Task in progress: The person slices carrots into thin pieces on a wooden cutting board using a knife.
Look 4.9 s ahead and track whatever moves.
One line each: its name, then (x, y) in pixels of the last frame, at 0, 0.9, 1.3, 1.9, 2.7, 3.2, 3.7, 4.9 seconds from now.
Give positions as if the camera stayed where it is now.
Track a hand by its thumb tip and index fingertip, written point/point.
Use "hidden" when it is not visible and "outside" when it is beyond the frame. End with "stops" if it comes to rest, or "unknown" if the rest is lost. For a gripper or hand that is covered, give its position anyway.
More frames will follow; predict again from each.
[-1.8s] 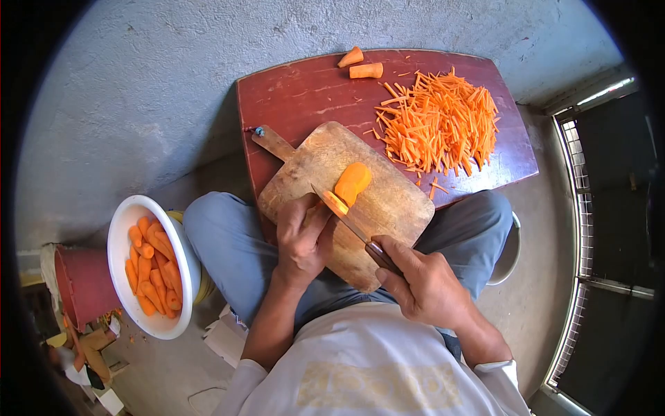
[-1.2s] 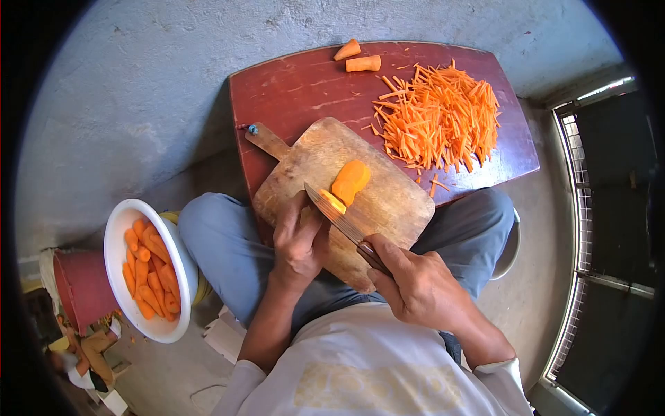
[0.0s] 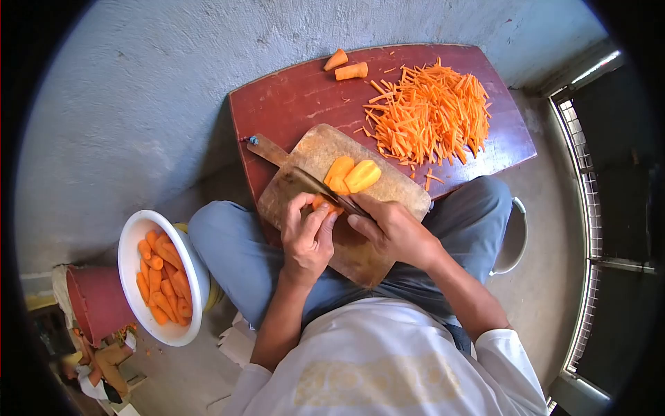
kitchen knife with patterned blade and wooden handle: (338, 199) (349, 231) (343, 210) (351, 233) (339, 210) (349, 225) stops
right hand: (353, 222)/(349, 200) (369, 274)/(372, 242) (361, 237)/(358, 216) (376, 273)/(373, 245) (353, 236)/(352, 214) (375, 265)/(372, 238) (370, 266)/(372, 240) (368, 263)/(369, 240)

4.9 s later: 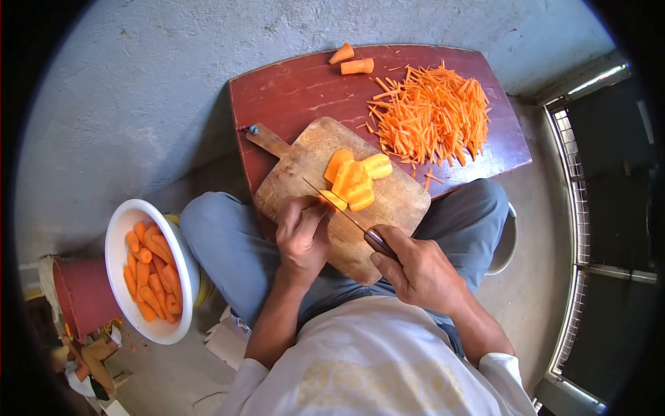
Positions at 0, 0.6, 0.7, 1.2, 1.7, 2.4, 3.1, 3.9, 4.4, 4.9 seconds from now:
kitchen knife with patterned blade and wooden handle: (351, 219) (346, 222) (344, 222) (347, 222) (338, 213) (361, 221) (342, 221) (385, 216) (376, 224) (367, 225)
peeled carrot chunk: (327, 203) (321, 206) (320, 206) (324, 208) (319, 206) (335, 205) (327, 208) (328, 214) (323, 208) (343, 226)
left hand: (326, 212)/(328, 203) (320, 215)/(328, 200) (320, 214)/(325, 200) (327, 220)/(334, 203) (319, 205)/(321, 191) (338, 214)/(337, 197) (327, 215)/(328, 203) (326, 229)/(323, 208) (330, 216)/(313, 191) (345, 242)/(328, 199)
right hand: (375, 261)/(376, 237) (363, 265)/(369, 236) (364, 262)/(367, 235) (365, 264)/(373, 236) (361, 248)/(364, 228) (375, 262)/(377, 239) (359, 262)/(368, 240) (396, 249)/(394, 228) (390, 259)/(384, 232) (380, 263)/(373, 238)

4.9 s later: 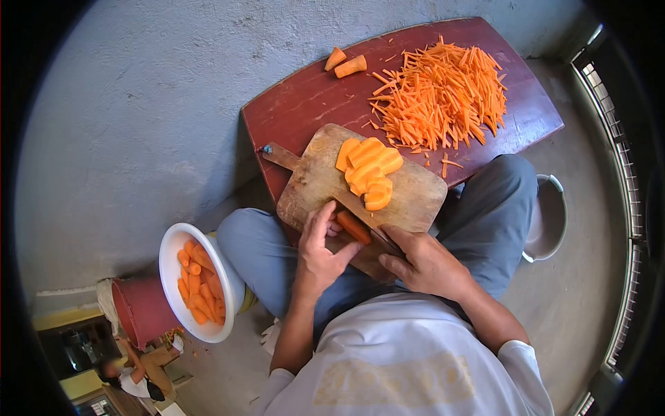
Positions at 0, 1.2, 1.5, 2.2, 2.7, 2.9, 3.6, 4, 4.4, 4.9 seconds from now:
kitchen knife with patterned blade and wooden handle: (371, 224) (360, 227) (356, 225) (361, 229) (357, 237) (352, 223) (348, 227) (352, 217) (352, 234) (354, 236)
peeled carrot chunk: (353, 227) (323, 212) (326, 216) stops
left hand: (358, 241)/(334, 202) (336, 223)/(316, 195) (341, 226)/(316, 202) (335, 229)/(315, 207) stops
right hand: (386, 261)/(380, 235) (372, 260)/(367, 227) (374, 258)/(366, 221) (382, 267)/(378, 229) (386, 280)/(377, 243) (374, 260)/(368, 231) (374, 269)/(366, 233) (375, 256)/(368, 224) (377, 277)/(373, 242) (380, 280)/(375, 245)

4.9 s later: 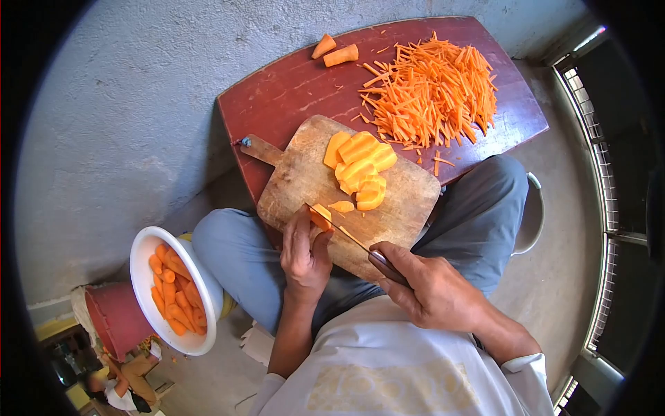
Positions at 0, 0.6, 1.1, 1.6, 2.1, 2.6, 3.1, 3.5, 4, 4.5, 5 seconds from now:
kitchen knife with patterned blade and wooden handle: (355, 241) (335, 217) (354, 229) (365, 241) (357, 238) (343, 230) (332, 214) (348, 214) (350, 230) stops
right hand: (386, 288)/(379, 250) (352, 249)/(353, 228) (384, 279)/(379, 246) (394, 288)/(391, 260) (386, 286)/(385, 259) (370, 280)/(369, 249) (348, 246)/(345, 220) (377, 262)/(373, 230) (378, 283)/(378, 253) stops

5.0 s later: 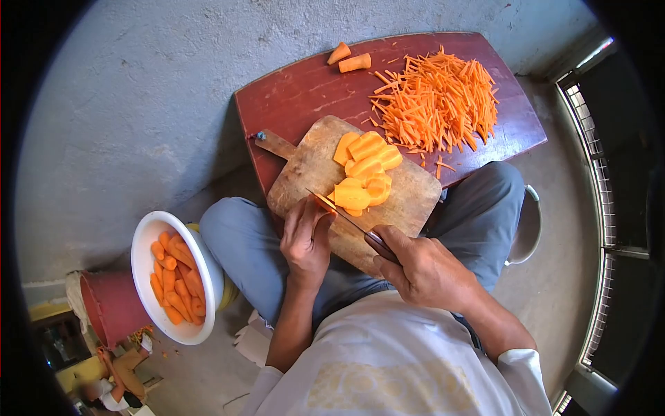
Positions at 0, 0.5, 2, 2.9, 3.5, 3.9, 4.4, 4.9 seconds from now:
kitchen knife with patterned blade and wooden handle: (353, 223) (352, 221) (331, 210) (366, 152) (377, 163) (377, 163) (371, 159) (381, 148)
bunch of flat carrot slices: (365, 172) (365, 172) (365, 172) (355, 191) (349, 192) (349, 192) (349, 192) (353, 184)
left hand: (328, 215)/(316, 197) (327, 216)/(316, 198) (323, 212)/(310, 196) (367, 217)/(348, 178) (320, 127)/(311, 110) (288, 144)/(294, 118) (324, 140)/(324, 123) (329, 147)/(326, 129)
right hand: (379, 266)/(379, 240) (379, 264)/(381, 241) (354, 244)/(359, 226) (387, 186)/(388, 168) (422, 91)/(410, 74) (393, 146)/(378, 138) (390, 182)/(377, 161) (401, 177)/(375, 131)

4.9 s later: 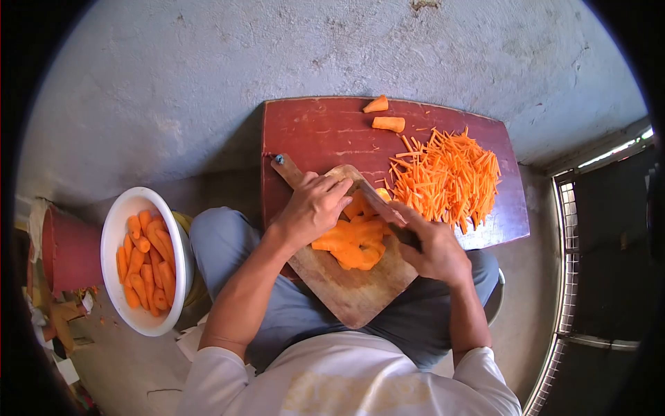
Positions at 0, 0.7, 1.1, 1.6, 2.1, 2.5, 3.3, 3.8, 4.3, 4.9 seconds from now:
kitchen knife with patterned blade and wooden handle: (390, 214) (407, 206) (396, 216) (397, 224) stops
left hand: (346, 200)/(350, 182) (349, 211)/(352, 193) (349, 214)/(352, 197) (347, 218)/(346, 208) (340, 217)/(339, 209) (347, 220)/(342, 217) (342, 221)/(340, 217) (340, 218)/(337, 211) (330, 216)/(329, 208) (269, 347)/(264, 336)
right hand: (403, 249)/(395, 202) (408, 244)/(410, 211) (394, 251)/(388, 229) (478, 317)/(491, 304) unknown

